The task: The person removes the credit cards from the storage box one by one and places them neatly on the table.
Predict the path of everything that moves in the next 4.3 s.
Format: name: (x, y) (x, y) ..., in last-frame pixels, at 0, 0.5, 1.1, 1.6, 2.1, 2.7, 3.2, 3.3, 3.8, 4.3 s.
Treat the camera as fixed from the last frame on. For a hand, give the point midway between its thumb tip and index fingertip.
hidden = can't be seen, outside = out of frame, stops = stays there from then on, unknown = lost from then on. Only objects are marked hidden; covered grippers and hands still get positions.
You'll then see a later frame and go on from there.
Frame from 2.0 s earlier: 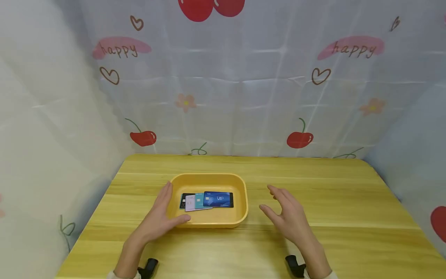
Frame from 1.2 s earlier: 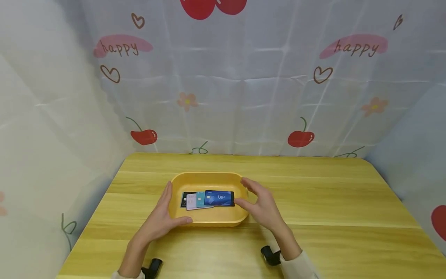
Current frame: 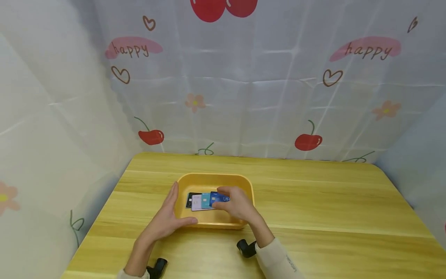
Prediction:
blue VIP card: (222, 199) (219, 199) (216, 198) (213, 197) (213, 197) (211, 199) (210, 194) (210, 194) (211, 195) (221, 194)

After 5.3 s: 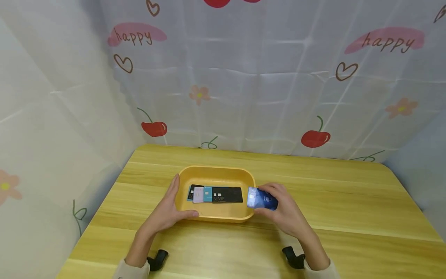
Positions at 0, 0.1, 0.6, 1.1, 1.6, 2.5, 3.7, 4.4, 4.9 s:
blue VIP card: (263, 198) (265, 199) (276, 203) (273, 204) (272, 205) stops
right hand: (257, 201) (260, 200) (272, 203) (271, 203) (269, 205) (269, 203) (251, 191) (226, 193) (216, 194)

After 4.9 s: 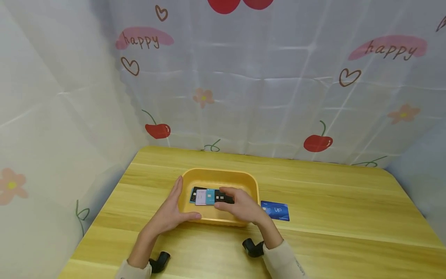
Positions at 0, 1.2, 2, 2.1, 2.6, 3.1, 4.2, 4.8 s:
black VIP card: (226, 198) (220, 194) (218, 194) (218, 194) (219, 195) (217, 193) (218, 192) (222, 193)

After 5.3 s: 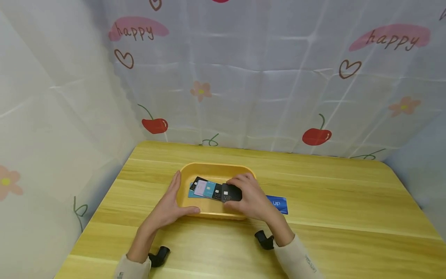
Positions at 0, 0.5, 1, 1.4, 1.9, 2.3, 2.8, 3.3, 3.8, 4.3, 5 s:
black VIP card: (232, 193) (250, 197) (267, 200) (281, 204) (295, 204) (300, 206) (300, 206) (299, 205) (299, 205) (300, 204) (304, 209)
right hand: (227, 194) (242, 199) (257, 200) (272, 204) (287, 204) (292, 206) (292, 207) (292, 207) (292, 206) (291, 200) (277, 194)

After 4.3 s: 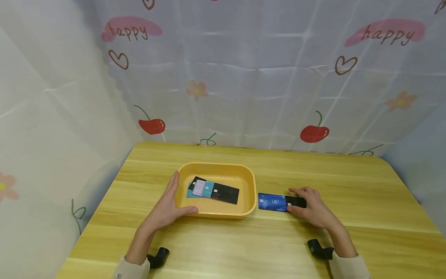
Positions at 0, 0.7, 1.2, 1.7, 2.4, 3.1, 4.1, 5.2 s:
black VIP card: (225, 193) (225, 193) (225, 193) (225, 193) (225, 193) (225, 193) (215, 189) (212, 188)
right hand: (289, 198) (275, 192) (262, 196) (252, 194) (232, 189) (227, 188) (214, 189) (212, 191)

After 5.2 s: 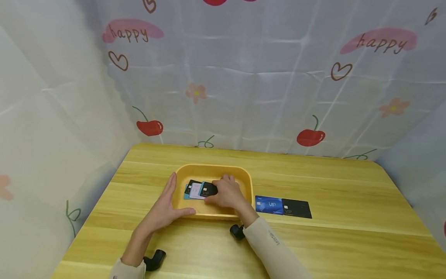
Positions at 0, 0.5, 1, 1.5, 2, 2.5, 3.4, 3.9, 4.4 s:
black VIP card: (210, 190) (210, 191) (209, 190) (211, 187) (221, 189) (236, 194) (269, 203) (296, 210) (317, 214)
right hand: (210, 193) (210, 192) (208, 191) (209, 189) (218, 190) (231, 195) (265, 204) (290, 211) (311, 213)

